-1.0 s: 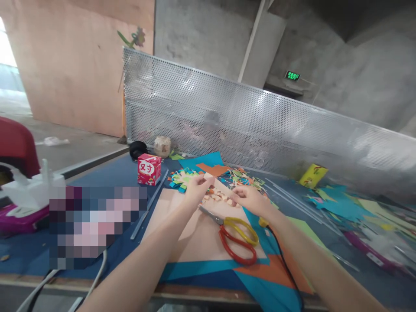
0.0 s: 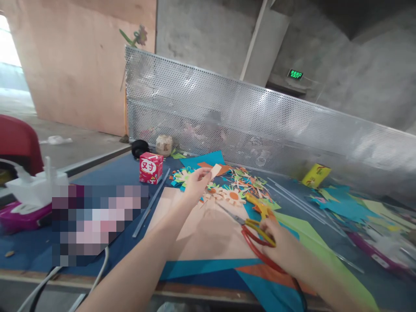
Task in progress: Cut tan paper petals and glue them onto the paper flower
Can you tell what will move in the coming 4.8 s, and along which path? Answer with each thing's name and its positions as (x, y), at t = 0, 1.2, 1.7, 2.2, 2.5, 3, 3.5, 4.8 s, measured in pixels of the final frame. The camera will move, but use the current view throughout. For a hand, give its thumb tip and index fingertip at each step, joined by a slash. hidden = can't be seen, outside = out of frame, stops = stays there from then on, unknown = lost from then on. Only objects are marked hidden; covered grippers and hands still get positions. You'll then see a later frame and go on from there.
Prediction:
tan paper strip: (215, 172) (239, 187) (240, 187) (223, 182) (217, 181) (213, 182) (215, 193) (224, 197)
red and yellow scissors: (252, 230) hidden hidden hidden (241, 227) (245, 232) stops
left hand: (213, 174)/(213, 172) (237, 188)/(234, 189) (237, 188)/(235, 189) (224, 182)/(223, 181) (218, 180)/(218, 179) (216, 179)/(214, 174) (220, 183)/(216, 185) (224, 186)/(223, 189)

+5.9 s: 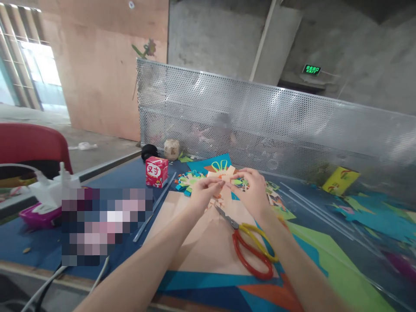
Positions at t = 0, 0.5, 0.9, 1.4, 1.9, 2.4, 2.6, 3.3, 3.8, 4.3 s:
tan paper strip: (218, 178) (237, 200) (228, 211) (233, 191) (233, 210) (229, 209) (228, 209) (231, 207) (231, 207) (230, 195)
paper flower with orange center: (224, 173) (222, 173) (228, 180) (227, 178) (223, 178) (228, 181) stops
left hand: (225, 182)/(225, 183) (220, 179)/(219, 175) (226, 185)/(225, 178) (223, 186)/(207, 164) (220, 183)/(209, 172) (224, 185)/(213, 175) (224, 185)/(214, 175) (227, 189)/(217, 176) (227, 188)/(217, 177) (232, 191)/(223, 182)
right hand: (228, 184)/(232, 180) (237, 187)/(238, 187) (227, 198)/(223, 194) (233, 194)/(230, 190) (231, 196)/(228, 194) (231, 200)/(225, 194) (229, 196)/(226, 194) (231, 195)/(228, 194) (231, 196)/(228, 194) (232, 192)/(231, 192)

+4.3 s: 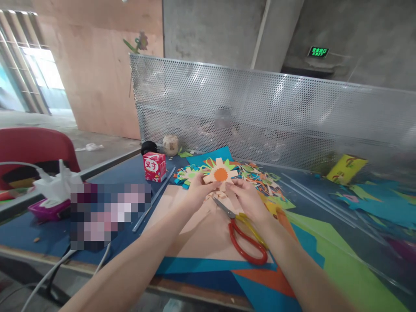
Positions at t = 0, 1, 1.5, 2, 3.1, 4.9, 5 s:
tan paper strip: (224, 186) (223, 195) (229, 194) (218, 190) (223, 179) (229, 185) (224, 182)
red and yellow scissors: (244, 234) (244, 234) (244, 234) (240, 232) (257, 215) (264, 220) (266, 222)
paper flower with orange center: (220, 174) (209, 175) hidden hidden (218, 194) stops
left hand: (225, 182)/(218, 174) (211, 182)/(207, 174) (229, 187)/(229, 190) (219, 181)/(221, 182) (222, 177)/(224, 183) (226, 184)/(227, 191) (222, 181)/(223, 187)
right hand: (226, 183)/(226, 184) (225, 199)/(225, 199) (228, 187)/(227, 190) (247, 236)/(242, 226) (247, 213)/(255, 213) (250, 218)/(258, 226) (250, 220)/(260, 230)

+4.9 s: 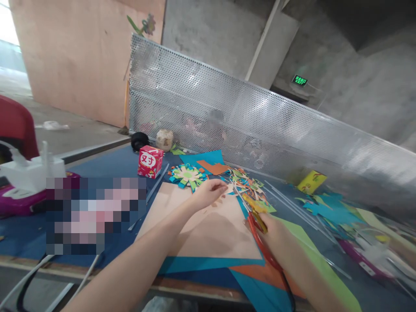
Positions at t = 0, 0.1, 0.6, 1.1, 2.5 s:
tan paper strip: (229, 188) (224, 185) (211, 187) (211, 190) (214, 194)
red and yellow scissors: (256, 222) (257, 224) (245, 243) stops
yellow hot glue gun: (258, 206) (258, 206) (258, 206) (258, 206) (265, 198)
left hand: (228, 187)/(227, 193) (223, 183)/(222, 189) (215, 180)/(213, 183) (216, 181)/(214, 185) (218, 185)/(216, 188)
right hand: (248, 219)/(253, 227) (247, 221)/(253, 231) (243, 217)/(239, 213) (227, 197)/(224, 199) (256, 194)/(255, 202)

